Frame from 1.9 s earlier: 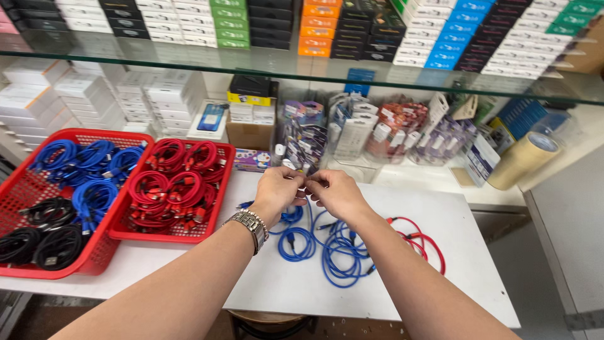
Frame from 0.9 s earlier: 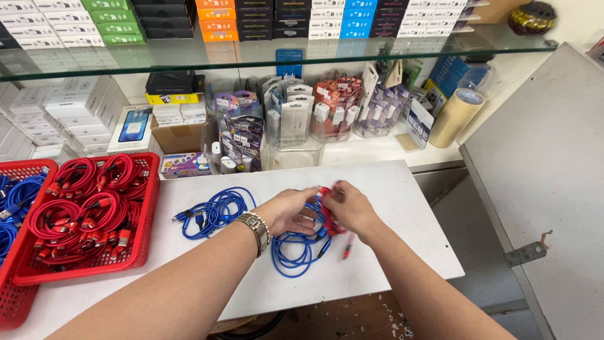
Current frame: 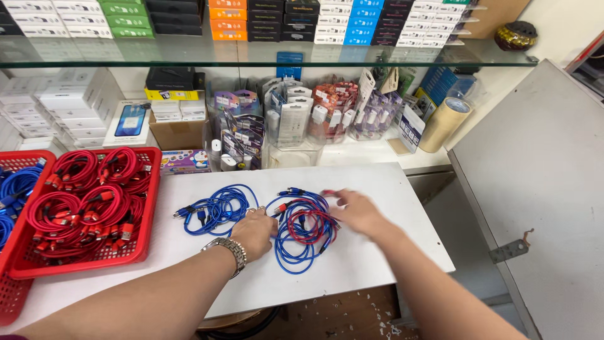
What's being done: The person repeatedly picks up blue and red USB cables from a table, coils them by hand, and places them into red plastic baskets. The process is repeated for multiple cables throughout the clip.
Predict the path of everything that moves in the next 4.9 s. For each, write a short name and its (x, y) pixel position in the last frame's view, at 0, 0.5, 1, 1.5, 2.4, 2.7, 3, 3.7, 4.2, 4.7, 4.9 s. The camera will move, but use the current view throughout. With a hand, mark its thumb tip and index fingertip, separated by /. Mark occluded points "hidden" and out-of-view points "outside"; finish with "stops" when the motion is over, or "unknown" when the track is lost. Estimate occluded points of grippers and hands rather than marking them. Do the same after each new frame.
red multi-head USB cable: (310, 222) (321, 183) (344, 155) (269, 233) stops
blue multi-head USB cable: (298, 246) (298, 246) (281, 197) (237, 170) (257, 139) (259, 130) (266, 142) (258, 143) (253, 148) (244, 134) (246, 129)
blue multi-head USB cable: (304, 208) (311, 179) (338, 165) (290, 216) (203, 228) stops
left hand: (264, 244)/(275, 234) (285, 217)/(272, 217) (254, 174)/(252, 175) (225, 144)/(222, 145) (221, 142)/(237, 168) (209, 124)/(224, 135) (187, 130)/(205, 134) (237, 147)/(239, 150) (226, 128)/(230, 140) (196, 128)/(215, 135) (182, 128)/(204, 134)
right hand: (328, 209)/(332, 193) (322, 170)/(318, 170) (356, 118)/(348, 127) (252, 213)/(258, 203) (271, 115)/(257, 118) (291, 113)/(284, 114) (323, 123)/(316, 128) (294, 113)/(287, 123) (289, 105)/(277, 106) (335, 127)/(328, 127) (339, 118)/(332, 112)

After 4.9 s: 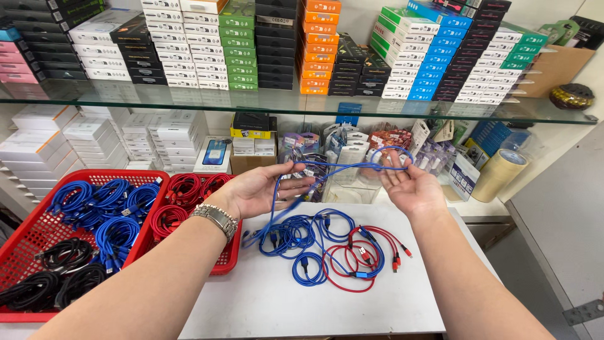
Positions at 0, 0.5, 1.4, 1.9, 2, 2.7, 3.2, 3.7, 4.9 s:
blue multi-head USB cable: (330, 167) (304, 188) (330, 217) (318, 184) (307, 179) (332, 165) (342, 195) (331, 194) (289, 186)
left hand: (288, 163)/(303, 168) (298, 160)/(312, 167) (320, 172)/(318, 187) (319, 171)/(323, 170) (305, 171)/(312, 158) (301, 171)/(304, 175) (292, 191)/(293, 203) (314, 194)/(314, 205) (280, 126)/(293, 126)
right hand: (410, 163)/(403, 157) (340, 183)/(332, 190) (373, 184)/(372, 190) (327, 208)/(321, 211) (323, 209)/(317, 222) (403, 174)/(402, 181) (426, 187)/(439, 181) (373, 182)/(366, 194) (294, 215)/(286, 227)

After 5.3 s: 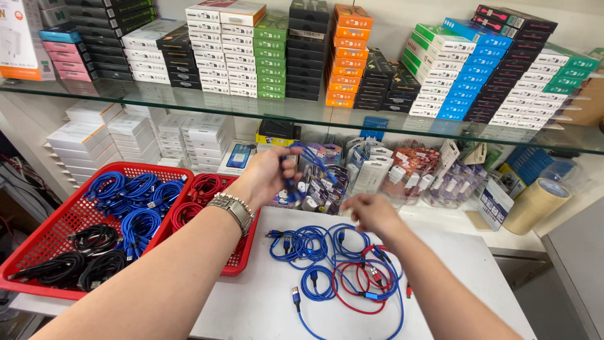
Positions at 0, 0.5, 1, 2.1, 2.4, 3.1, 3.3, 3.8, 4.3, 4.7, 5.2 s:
blue multi-head USB cable: (316, 175) (312, 203) (335, 231) (311, 204) (301, 196) (310, 185) (308, 180) (324, 162) (335, 170) (300, 174) (329, 188)
left hand: (289, 149)/(302, 152) (321, 188)/(327, 201) (325, 218)/(325, 232) (264, 193)/(273, 186) (266, 182)/(274, 178) (302, 162)/(308, 181) (297, 150)/(303, 166) (313, 143)/(330, 164) (321, 164)/(331, 176) (299, 133)/(311, 138) (319, 187)/(323, 207)
right hand: (344, 198)/(338, 208) (378, 211)/(379, 214) (371, 209)/(363, 215) (403, 231)/(404, 244) (407, 240)/(400, 242) (350, 210)/(353, 187) (319, 200)/(312, 207) (351, 170)/(342, 175) (362, 157)/(361, 160) (291, 216)/(274, 222) (364, 174)/(355, 184)

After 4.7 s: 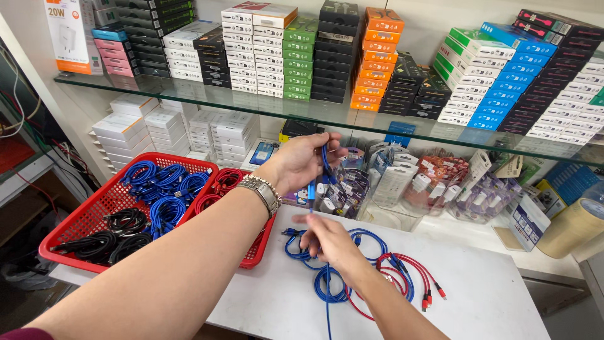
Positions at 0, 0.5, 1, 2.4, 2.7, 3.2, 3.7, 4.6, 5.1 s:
blue multi-head USB cable: (323, 175) (351, 190) (345, 184) (329, 209) (343, 202) (314, 195) (327, 217) (334, 213) (324, 182)
left hand: (325, 135)/(337, 140) (341, 189)/(343, 209) (353, 147)/(364, 158) (323, 204)/(316, 218) (347, 181)/(345, 197) (319, 174)/(315, 182) (331, 187)/(331, 199) (337, 189)/(324, 203) (334, 180)/(326, 186)
right hand: (311, 216)/(294, 220) (387, 179)/(378, 188) (335, 219)/(322, 225) (350, 204)/(342, 215) (378, 188)/(371, 194) (321, 217)/(309, 227) (353, 212)/(348, 217) (370, 199)/(370, 208) (314, 217)/(308, 218)

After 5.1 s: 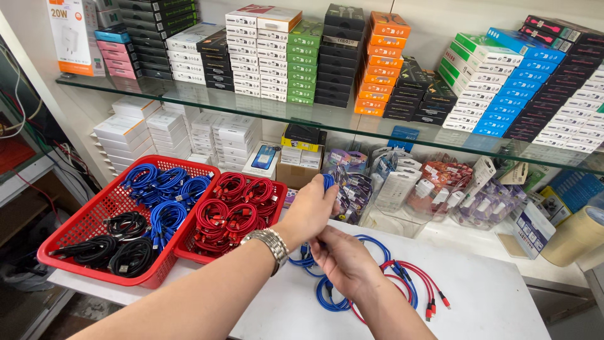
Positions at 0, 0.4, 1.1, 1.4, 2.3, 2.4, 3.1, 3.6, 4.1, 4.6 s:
blue multi-head USB cable: (327, 189) (328, 196) (348, 214) (346, 224) (321, 220) (313, 215) (214, 179) (197, 187) stops
left hand: (337, 187)/(329, 193) (332, 195)/(326, 199) (351, 212)/(354, 211) (343, 238)/(349, 217) (309, 218)/(312, 212) (299, 212)/(301, 207) (196, 180)/(193, 178) (183, 187)/(180, 183) (184, 183)/(184, 179) (245, 190)/(247, 190)
right hand: (317, 224)/(310, 225) (331, 214)/(327, 213) (349, 214)/(349, 209) (348, 223)/(358, 221) (335, 215)/(332, 219) (328, 213)/(325, 216) (224, 176)/(224, 177) (205, 190)/(202, 178) (205, 185)/(206, 181) (250, 197)/(255, 192)

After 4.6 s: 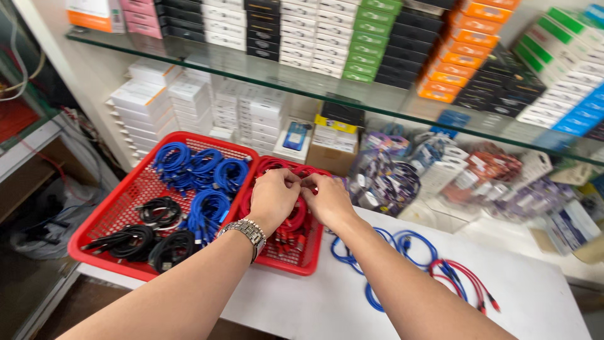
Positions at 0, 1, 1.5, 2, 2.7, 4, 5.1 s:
blue USB cable with looped end: (363, 260) (363, 260) (401, 277) (415, 229) (431, 241) (390, 234) (422, 251)
left hand: (297, 184)/(297, 182) (376, 286)/(361, 277) (406, 270)/(400, 263) (440, 228)/(434, 213) (464, 223)/(453, 223) (428, 183)/(429, 197) (452, 222)/(453, 227)
right hand: (302, 191)/(304, 184) (412, 279)/(408, 270) (423, 288)/(421, 262) (465, 197)/(452, 187) (517, 215)/(501, 212) (501, 287)/(473, 268) (524, 272)/(507, 277)

